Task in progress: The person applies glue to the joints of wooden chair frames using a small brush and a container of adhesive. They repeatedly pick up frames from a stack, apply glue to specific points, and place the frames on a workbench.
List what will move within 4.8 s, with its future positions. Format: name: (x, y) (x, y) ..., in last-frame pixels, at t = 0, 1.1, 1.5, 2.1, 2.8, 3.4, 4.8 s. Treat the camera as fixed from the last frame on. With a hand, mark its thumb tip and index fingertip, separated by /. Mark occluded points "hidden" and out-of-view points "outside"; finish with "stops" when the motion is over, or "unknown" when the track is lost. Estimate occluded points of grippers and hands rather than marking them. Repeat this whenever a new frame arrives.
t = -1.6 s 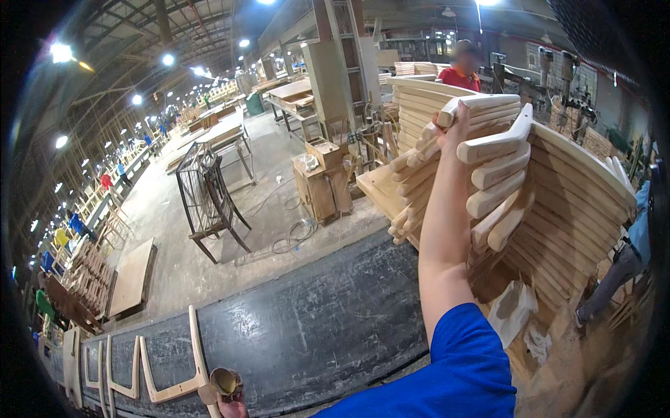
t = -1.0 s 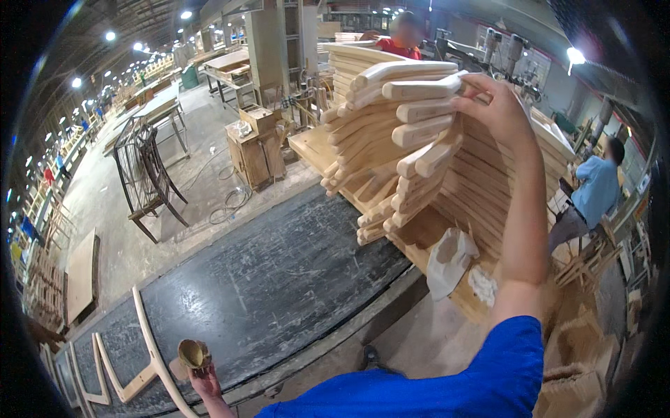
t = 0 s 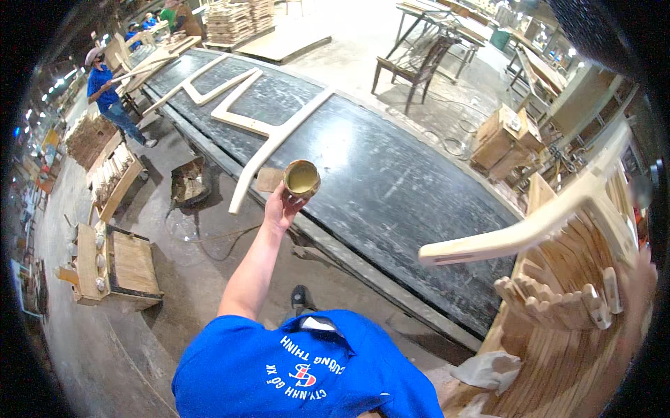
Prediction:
glue cup with flat brown tab: (300, 179) (345, 188) (363, 183) (361, 172) (318, 179) (317, 179) (357, 190)
thin glue brush: hidden (436, 177) (408, 179) (389, 185) (384, 160) (378, 155) (417, 193)
left hand: (286, 181)/(296, 177) (324, 182)/(330, 184) (347, 174)/(353, 176) (345, 164)/(351, 167) (304, 177)/(308, 176) (303, 177)/(308, 177) (343, 187)/(346, 188)

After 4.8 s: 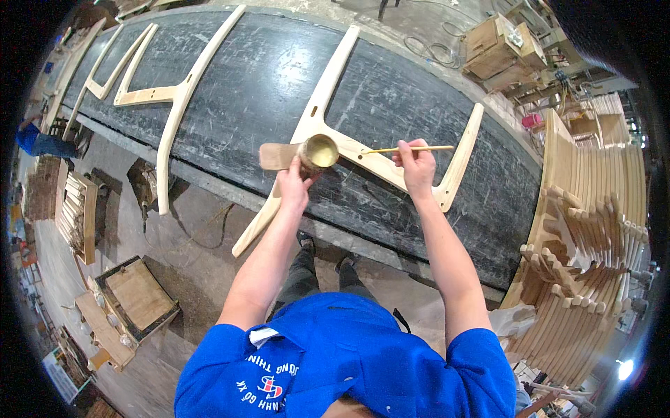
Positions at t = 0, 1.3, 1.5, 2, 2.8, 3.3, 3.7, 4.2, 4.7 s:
glue cup with flat brown tab: (318, 153) (307, 164) (363, 164) (420, 181) (367, 190) (366, 190) (362, 191) (359, 185) (424, 177)
thin glue brush: (407, 149) (397, 149) (425, 170) (467, 202) (461, 199) (466, 185) (458, 193) (526, 203) (617, 254)
left hand: (297, 155)/(303, 153) (283, 168)/(290, 164) (340, 162)/(342, 157) (401, 178)/(403, 174) (350, 192)/(353, 189) (349, 194)/(352, 190) (345, 195)/(349, 190) (343, 186)/(346, 180) (414, 179)/(412, 169)
right hand: (402, 142)/(404, 149) (391, 150)/(387, 149) (420, 168)/(417, 169) (472, 198)/(470, 199) (454, 197)/(457, 199) (460, 183)/(463, 186) (454, 196)/(453, 194) (534, 191)/(525, 192) (646, 267)/(642, 261)

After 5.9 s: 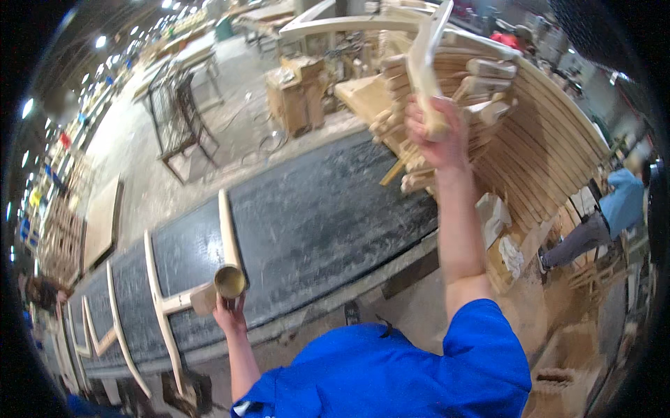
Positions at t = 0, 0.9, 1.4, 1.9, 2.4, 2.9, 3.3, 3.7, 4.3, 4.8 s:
glue cup with flat brown tab: (228, 282) (254, 310) (270, 260) (260, 263) (261, 258) (248, 306) (248, 324) (251, 324) (248, 311) (266, 254)
thin glue brush: (396, 169) (448, 247) (301, 223) (286, 233) (287, 238) (264, 240) (258, 247) (252, 235) (253, 245) (291, 225)
h-shaped wooden chair frame: (377, 23) (302, 241) stops
left hand: (214, 295)/(216, 288) (239, 318)/(245, 314) (254, 269)/(256, 264) (246, 275)/(248, 268) (249, 270)/(251, 265) (241, 318)/(241, 313) (243, 338)/(244, 331) (245, 339)/(245, 333) (240, 324)/(240, 320) (253, 266)/(254, 261)
right hand: (433, 97)/(411, 98) (443, 252)/(449, 252) (302, 223)/(303, 222) (288, 221)/(289, 225) (289, 225)/(291, 230) (259, 240)/(266, 239) (254, 249)/(259, 246) (248, 239)/(253, 236) (250, 245)/(251, 243) (289, 219)/(291, 225)

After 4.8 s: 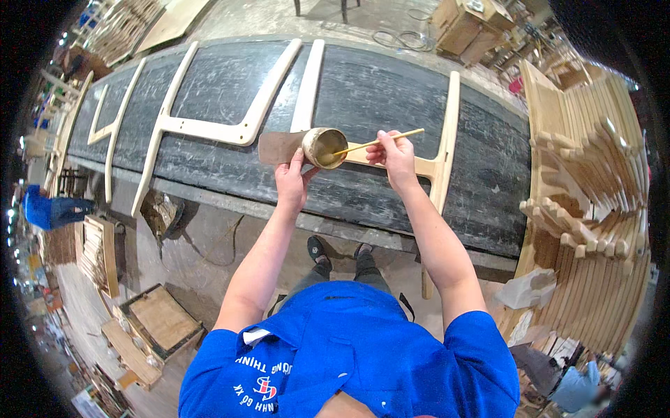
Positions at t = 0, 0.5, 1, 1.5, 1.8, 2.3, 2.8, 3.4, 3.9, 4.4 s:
glue cup with flat brown tab: (325, 147) (379, 151) (310, 177) (300, 188) (306, 188) (369, 167) (423, 167) (407, 165) (372, 197) (363, 189)
thin glue brush: (378, 142) (418, 158) (425, 152) (413, 144) (407, 149) (443, 156) (473, 172) (479, 151) (449, 151) (448, 142)
left hand: (299, 151)/(305, 145) (356, 150)/(360, 146) (293, 185)/(297, 180) (284, 197)/(289, 192) (289, 196)/(294, 191) (351, 168)/(351, 164) (407, 169)/(407, 163) (393, 170)/(395, 168) (361, 208)/(361, 199) (350, 200)/(351, 191)
right hand: (381, 133)/(379, 141) (431, 154)/(428, 159) (421, 148)/(425, 154) (409, 143)/(417, 146) (404, 151)/(407, 150) (442, 153)/(439, 154) (482, 169)/(479, 170) (482, 144)/(481, 150) (446, 151)/(451, 151) (443, 145)/(447, 145)

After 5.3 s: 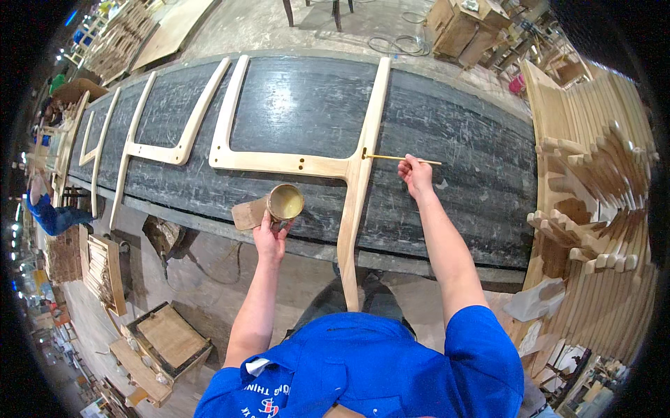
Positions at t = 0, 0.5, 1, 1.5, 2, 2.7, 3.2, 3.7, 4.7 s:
glue cup with flat brown tab: (284, 203) (343, 168) (423, 188) (452, 229) (394, 220) (331, 153) (300, 184) (348, 205) (406, 202)
thin glue brush: (403, 159) (411, 145) (512, 218) hidden hidden hidden (560, 135) (513, 151) (454, 173)
h-shaped wooden chair frame: hidden hidden hidden hidden hidden hidden (520, 147) (456, 177) (456, 177)
left hand: (267, 211)/(271, 204) (317, 170)/(324, 169) (406, 170)/(409, 169) (458, 205)/(467, 208) (358, 227)/(374, 210) (320, 141)/(335, 128) (283, 170)/(301, 162) (308, 193)/(334, 188) (375, 193)/(382, 187)
right hand: (409, 151)/(408, 157) (415, 135)/(418, 144) (519, 226)/(514, 227) unknown

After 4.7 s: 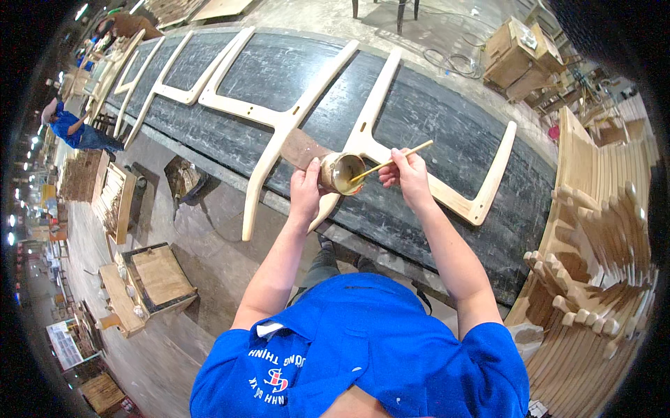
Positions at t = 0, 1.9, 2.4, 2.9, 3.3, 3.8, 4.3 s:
glue cup with flat brown tab: (341, 173) (299, 161) (300, 156) (344, 140) (358, 148) (380, 156) (330, 170)
thin glue brush: (392, 161) (358, 112) (361, 103) (391, 125) (410, 153) (425, 163) (408, 149)
left hand: (315, 159)/(326, 158) (279, 161)/(284, 156) (279, 156)/(286, 152) (319, 131)/(329, 133) (332, 142)/(343, 141) (356, 145)/(366, 145) (307, 168)/(320, 164)
right hand: (397, 151)/(393, 158) (353, 112)/(360, 113) (357, 103)/(366, 102) (385, 123)/(389, 126) (422, 149)/(420, 152) (437, 157)/(434, 164) (403, 147)/(409, 149)

